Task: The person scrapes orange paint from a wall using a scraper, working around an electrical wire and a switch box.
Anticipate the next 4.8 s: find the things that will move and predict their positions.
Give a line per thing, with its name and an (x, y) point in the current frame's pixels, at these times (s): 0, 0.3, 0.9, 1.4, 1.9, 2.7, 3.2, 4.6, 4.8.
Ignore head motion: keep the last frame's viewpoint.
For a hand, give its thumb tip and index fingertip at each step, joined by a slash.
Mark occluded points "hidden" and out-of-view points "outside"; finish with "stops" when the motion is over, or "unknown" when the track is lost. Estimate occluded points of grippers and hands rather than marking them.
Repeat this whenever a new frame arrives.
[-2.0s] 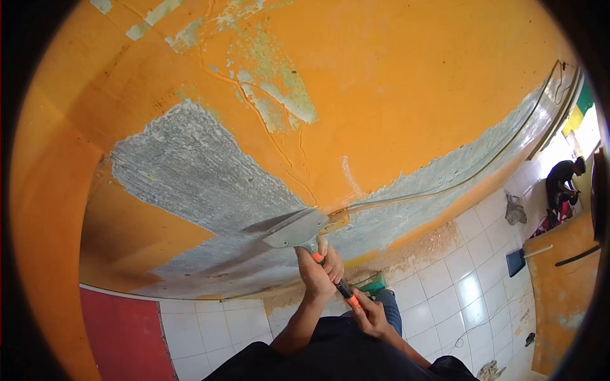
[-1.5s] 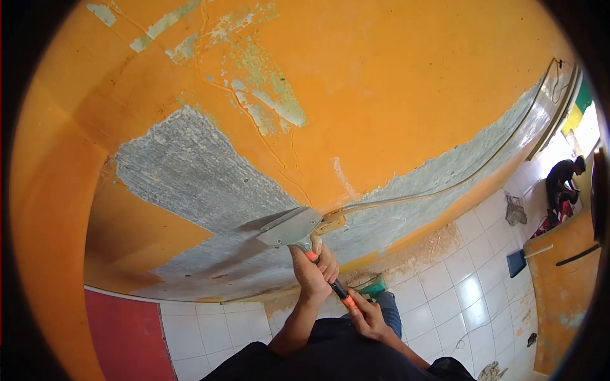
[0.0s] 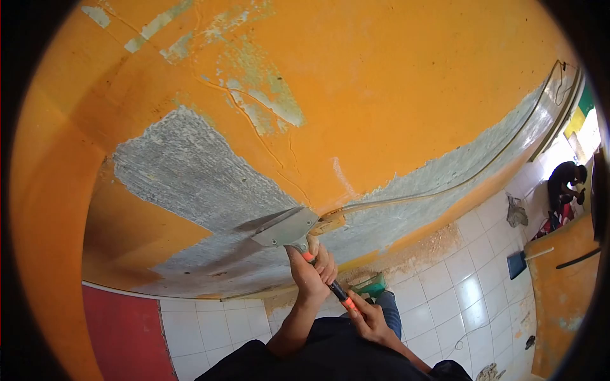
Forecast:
wide metal scraper with orange and black handle: (307, 254) (308, 255) (304, 252) (296, 250) (294, 250) (291, 248) (283, 244) (267, 235) (259, 241)
left hand: (280, 240)/(313, 256) (284, 237)/(313, 255) (276, 236)/(309, 253) (267, 234)/(302, 252) (266, 233)/(300, 250) (261, 241)/(296, 245) (249, 240)/(286, 247) unknown
right hand: (351, 311)/(350, 290) (351, 313)/(351, 292) (352, 312)/(351, 290) (351, 318)/(350, 293) (350, 325)/(345, 300) (356, 333)/(352, 302) (354, 333)/(350, 302) (344, 341)/(339, 307) (342, 344)/(337, 308)

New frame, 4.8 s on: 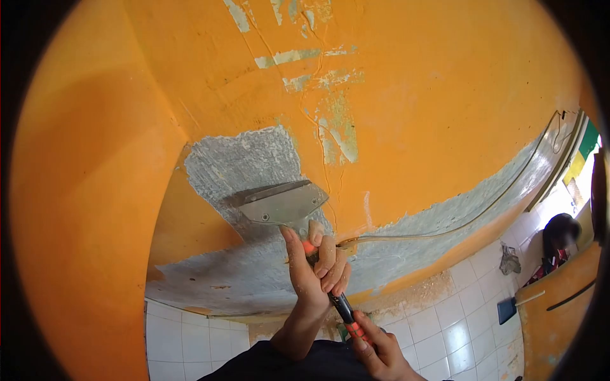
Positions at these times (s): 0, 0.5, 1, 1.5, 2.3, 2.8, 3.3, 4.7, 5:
wide metal scraper with orange and black handle: (307, 246) (302, 238) (299, 231) (296, 226) (292, 221) (295, 218) (334, 273) stops
left hand: (279, 230)/(317, 241) (273, 221)/(313, 235) (268, 213)/(312, 228) (265, 207)/(309, 223) (259, 201)/(302, 215) (263, 202)/(307, 214) (318, 264)/(343, 270) stops
right hand: (362, 341)/(358, 311) (356, 346)/(359, 310) (358, 348)/(357, 311) (360, 355)/(360, 313) (359, 349)/(357, 309) (354, 336)/(358, 294) (354, 326)/(354, 321) (362, 324)/(368, 322) (357, 319)/(361, 320)

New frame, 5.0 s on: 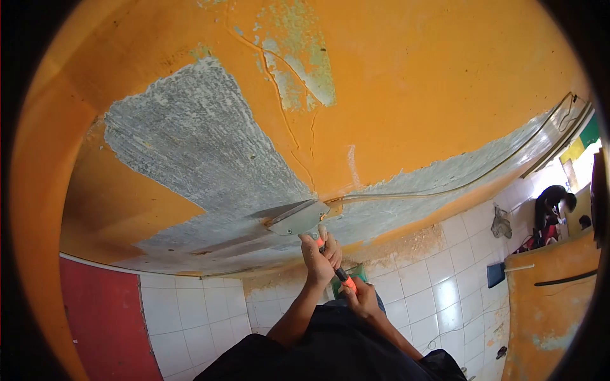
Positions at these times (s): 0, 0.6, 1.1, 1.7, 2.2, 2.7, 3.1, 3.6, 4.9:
wide metal scraper with orange and black handle: (318, 242) (313, 238) (309, 235) (317, 239) (315, 238) (314, 240) (311, 237) stops
left hand: (299, 234)/(326, 239) (292, 235)/(321, 240) (283, 234)/(317, 239) (294, 233)/(324, 239) (289, 232)/(322, 238) (288, 232)/(322, 238) (284, 232)/(318, 241) (280, 229)/(317, 239) (281, 224)/(315, 232)
right hand: (344, 287)/(349, 287) (340, 287)/(343, 285) (338, 294)/(341, 291) (341, 294)/(345, 293) (341, 295)/(345, 294) (340, 298)/(342, 299) (342, 301)/(344, 303) (343, 306)/(344, 304) (341, 308)/(344, 282)

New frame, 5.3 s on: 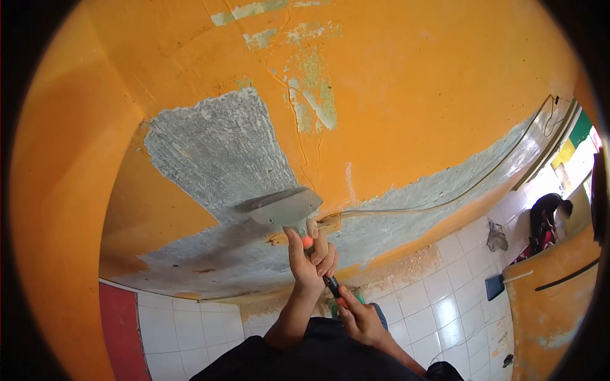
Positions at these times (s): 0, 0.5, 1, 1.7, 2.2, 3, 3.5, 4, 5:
wide metal scraper with orange and black handle: (306, 241) (302, 238) (298, 232) (293, 224) (293, 219) (282, 213) (281, 214) (270, 201) (263, 187)
left hand: (283, 233)/(315, 239) (278, 230)/(312, 235) (271, 222)/(308, 227) (263, 214)/(303, 218) unknown
right hand: (343, 313)/(343, 287) (345, 318)/(343, 290) (348, 317)/(346, 288) (349, 321)/(346, 287) (345, 323)/(346, 288) (348, 324)/(342, 289) (349, 333)/(343, 293) (352, 339)/(345, 292) (349, 335)/(341, 284)

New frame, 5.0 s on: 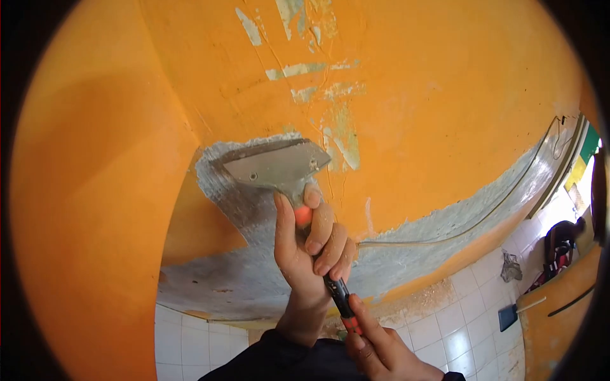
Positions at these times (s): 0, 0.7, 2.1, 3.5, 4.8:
wide metal scraper with orange and black handle: (301, 213) (305, 215) (335, 273) stops
left hand: (277, 200)/(314, 206) (277, 198)/(317, 199) (319, 267)/(343, 268) (319, 264)/(342, 265) (320, 261)/(343, 261)
right hand: (362, 341)/(358, 295) (364, 340)/(361, 296) (359, 325)/(354, 323) (357, 328)/(353, 325) (353, 326)/(350, 324)

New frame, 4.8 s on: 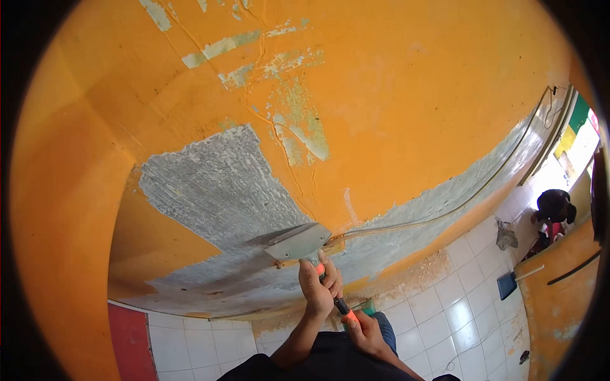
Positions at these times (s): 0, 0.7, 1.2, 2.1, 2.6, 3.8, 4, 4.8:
wide metal scraper with orange and black handle: (319, 269) (318, 268) (316, 268) (311, 266) (308, 265) (302, 261) (301, 259) (294, 259)
left hand: (300, 263)/(327, 260) (295, 262)/(326, 260) (293, 261)/(326, 259) (288, 260)/(321, 257) (284, 254)/(319, 255) (274, 252)/(311, 251) (274, 251)/(310, 249) (268, 245)/(300, 246)
right hand: (348, 322)/(344, 319) (351, 327)/(348, 322) (353, 326)/(350, 325) (348, 327)/(346, 326) (348, 334)/(346, 330) (356, 343)/(348, 335) (357, 346)/(348, 334) (353, 354)/(354, 318)

